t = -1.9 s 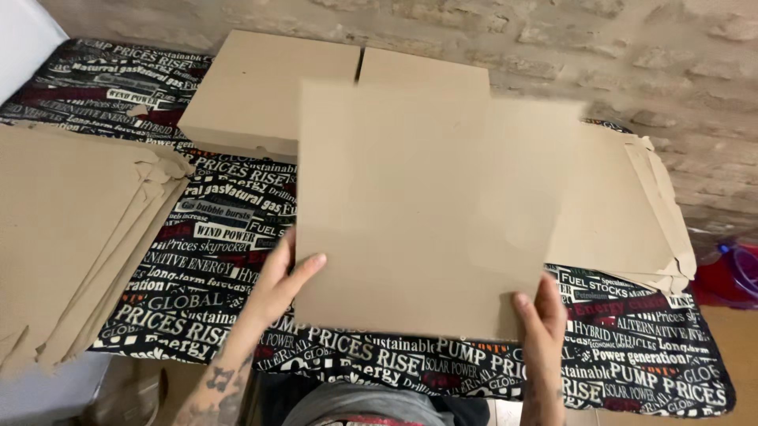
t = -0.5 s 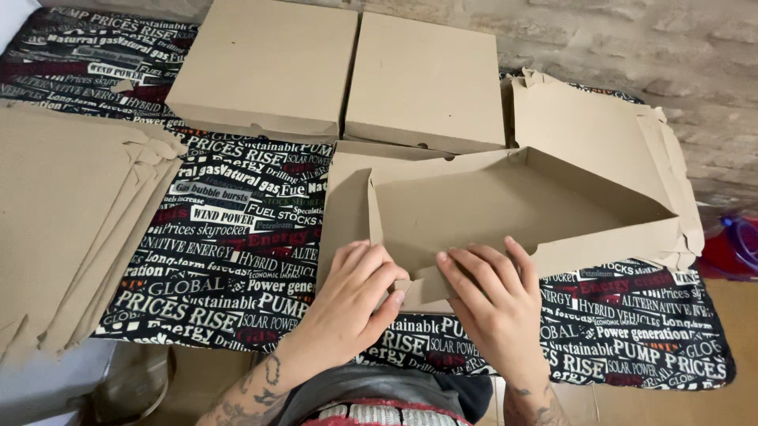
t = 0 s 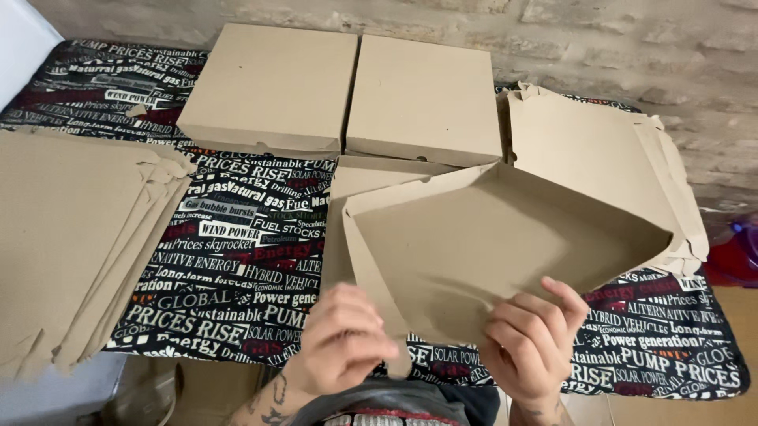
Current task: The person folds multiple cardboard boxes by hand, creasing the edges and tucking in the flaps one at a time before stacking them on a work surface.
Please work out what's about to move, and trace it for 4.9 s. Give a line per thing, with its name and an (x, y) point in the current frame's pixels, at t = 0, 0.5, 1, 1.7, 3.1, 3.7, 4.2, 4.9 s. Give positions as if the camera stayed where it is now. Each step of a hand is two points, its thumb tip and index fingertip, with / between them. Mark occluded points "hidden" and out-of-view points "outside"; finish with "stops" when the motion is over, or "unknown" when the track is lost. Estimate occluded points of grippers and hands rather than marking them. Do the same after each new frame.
notched cardboard box lid: (491, 254) (471, 268) (457, 261) (454, 252) (488, 286) (448, 286) (447, 268) (424, 256)
left hand: (389, 350)/(396, 344) (299, 294)/(281, 286) (395, 345)/(388, 321) (390, 341)/(378, 350) (359, 313)/(369, 315) (331, 310)/(340, 313) (333, 300)/(337, 300) (313, 307)/(303, 292)
right hand: (494, 314)/(490, 329) (677, 320)/(692, 332) (446, 327)/(441, 314) (435, 327)/(416, 310) (553, 354)/(553, 361) (578, 239)/(577, 230) (577, 284)/(603, 259) (598, 299)/(675, 300)

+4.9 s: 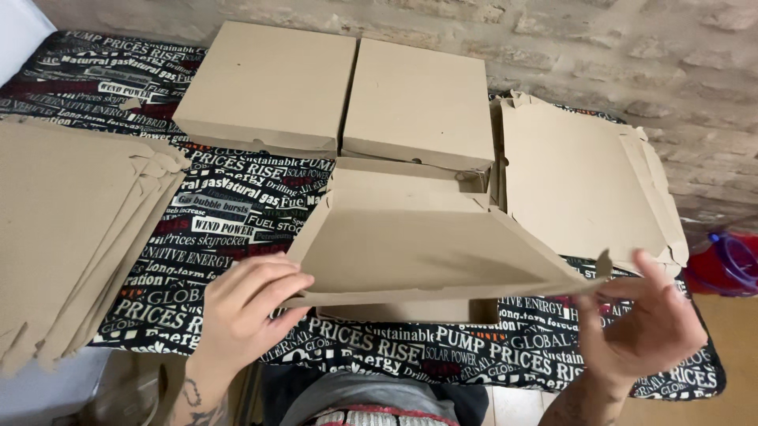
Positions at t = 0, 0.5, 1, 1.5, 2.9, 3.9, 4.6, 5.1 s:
notched cardboard box lid: (426, 246) (455, 251) (459, 254) (454, 249) (464, 256) (458, 244) (439, 254) (477, 288)
left hand: (316, 294)/(307, 279) (367, 323)/(349, 299) (408, 358)/(393, 324) (391, 341)/(381, 343) (333, 315)/(354, 314) (399, 330)/(401, 331) (368, 345)/(375, 349) (352, 282)/(361, 260)
right hand: (591, 290)/(664, 287) (591, 281)/(629, 283) (436, 326)/(429, 317) (426, 335)/(414, 314) (579, 304)/(648, 312) (464, 322)/(452, 302) (496, 349)/(485, 350) (515, 368)/(554, 389)

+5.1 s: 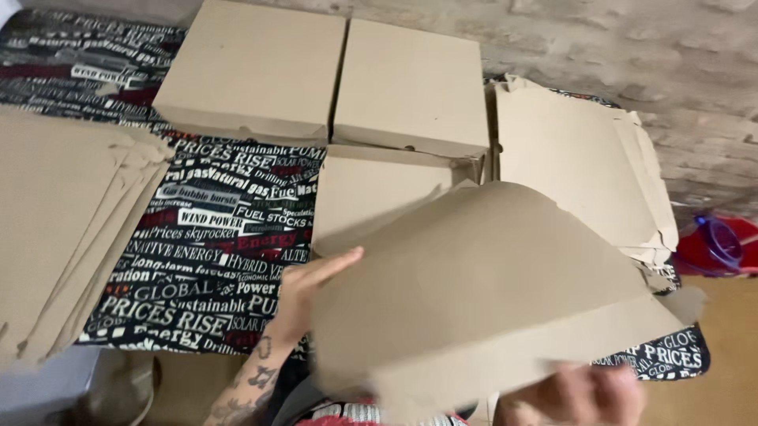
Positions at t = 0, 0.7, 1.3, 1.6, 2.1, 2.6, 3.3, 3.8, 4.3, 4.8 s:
notched cardboard box lid: (480, 290) (528, 190) (598, 167) (580, 167) stops
cardboard box base tray: (373, 195) (373, 195) (411, 236) (413, 233) (439, 221) (441, 224) (435, 262) (454, 243) (436, 237) (462, 249)
left hand: (348, 277)/(356, 255) (395, 267)/(378, 264) (342, 326)/(347, 308) (344, 315)/(346, 305) (369, 289)/(361, 273) (368, 290)/(363, 289) (359, 311)/(358, 305) (308, 296)/(290, 248) (386, 323)/(372, 320) (378, 331)/(372, 330)
right hand: (515, 364)/(554, 385) (514, 289)/(512, 275) (583, 215)/(596, 224) (548, 254)/(549, 262) (414, 273)/(399, 262) (414, 285)/(400, 263) (495, 331)/(488, 332) (536, 255)/(633, 247) (424, 297)/(409, 276) (481, 307)/(465, 308)

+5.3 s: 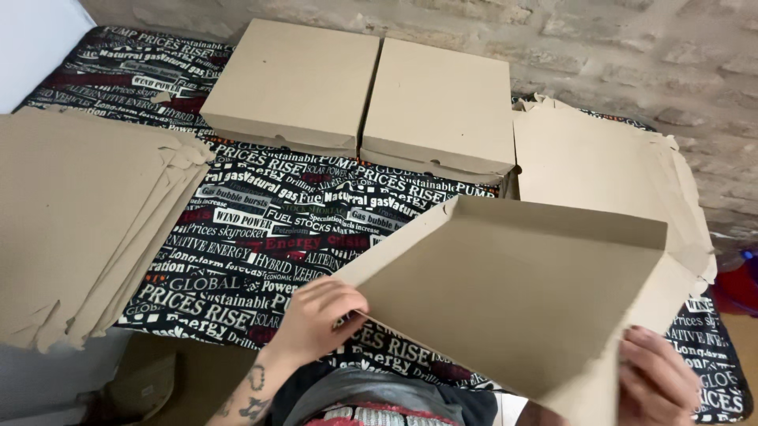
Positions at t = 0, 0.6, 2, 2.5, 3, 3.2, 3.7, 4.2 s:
cardboard box base tray: (515, 296) (494, 253) (478, 255) (475, 264) (525, 285) (490, 270) (451, 255) (450, 252)
left hand: (368, 315)/(368, 313) (359, 321)/(342, 290) (381, 312)/(374, 319) (355, 310)/(359, 317) (371, 321)/(367, 312) (342, 321)/(339, 294) (369, 319)/(378, 300) (385, 340)/(369, 331)
right hand: (619, 362)/(619, 367) (521, 303)/(644, 350) (453, 309)/(439, 289) (479, 315)/(471, 317) (640, 336)/(638, 337) (637, 299)/(664, 308) (441, 328)/(450, 314) (426, 323)/(416, 305)

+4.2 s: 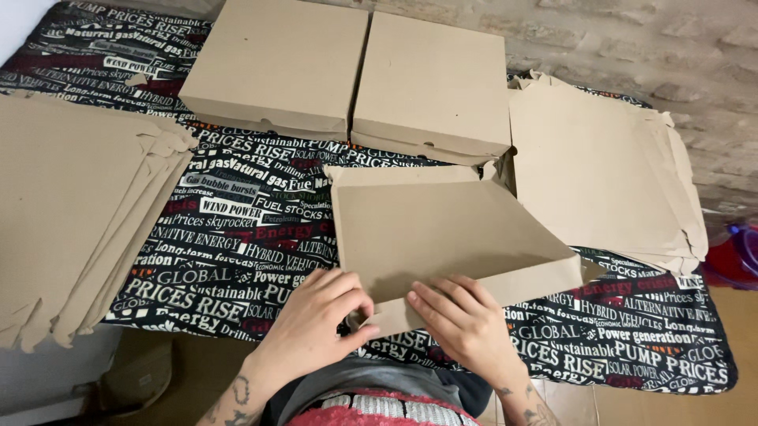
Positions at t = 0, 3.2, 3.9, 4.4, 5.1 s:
cardboard box base tray: (444, 240) outside (55, 197) stops
notched cardboard box lid: (432, 80) (432, 80) (432, 80) (432, 80) (461, 123)
left hand: (380, 330)/(362, 321) (70, 252)/(9, 228) (345, 162)/(345, 147) (374, 128)/(367, 115) (327, 130)/(355, 131)
right hand: (421, 312)/(410, 294) (452, 246)/(471, 215) (460, 181)/(472, 165) (504, 129)/(493, 134) (522, 207)/(522, 191)

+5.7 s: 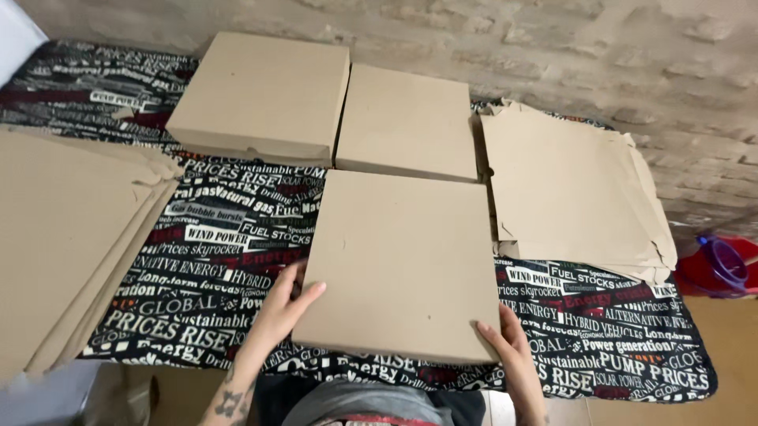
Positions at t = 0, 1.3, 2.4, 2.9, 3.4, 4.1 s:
notched cardboard box lid: (400, 263) (427, 241) (440, 252) (445, 274) (442, 281) (456, 267)
left hand: (322, 286)/(312, 260) (358, 286)/(338, 227) (379, 321)/(380, 315) (368, 350)/(360, 343) (267, 286)/(269, 278) (371, 342)/(366, 314)
right hand: (482, 325)/(492, 301) (504, 291)/(609, 271) (425, 312)/(417, 299) (472, 330)/(468, 331) (614, 382)/(595, 337) (571, 285)/(611, 285)

